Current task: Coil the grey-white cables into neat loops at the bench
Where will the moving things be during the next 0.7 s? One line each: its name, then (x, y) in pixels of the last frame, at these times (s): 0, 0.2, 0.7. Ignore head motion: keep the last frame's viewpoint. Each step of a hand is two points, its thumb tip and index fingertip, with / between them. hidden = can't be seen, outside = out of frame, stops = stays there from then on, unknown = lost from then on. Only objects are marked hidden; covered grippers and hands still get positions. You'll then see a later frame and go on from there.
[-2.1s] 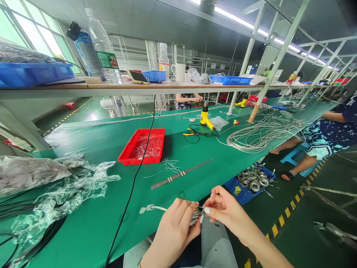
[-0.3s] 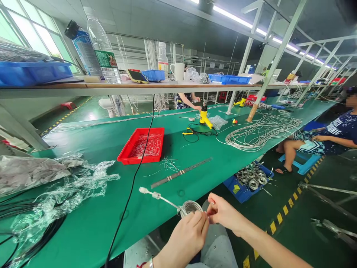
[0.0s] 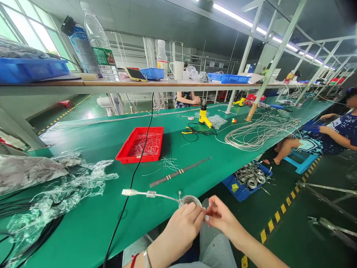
grey-white coiled cable: (190, 205) (197, 214) (190, 197)
left hand: (199, 220)/(205, 217) (201, 222)/(208, 219) (200, 211)/(205, 203)
right hand: (207, 220)/(211, 212) (214, 221)/(212, 228) (206, 204)/(215, 208)

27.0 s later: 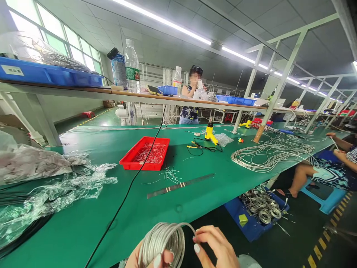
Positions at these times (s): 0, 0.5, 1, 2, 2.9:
grey-white coiled cable: hidden hidden (175, 263) (154, 226) (152, 218)

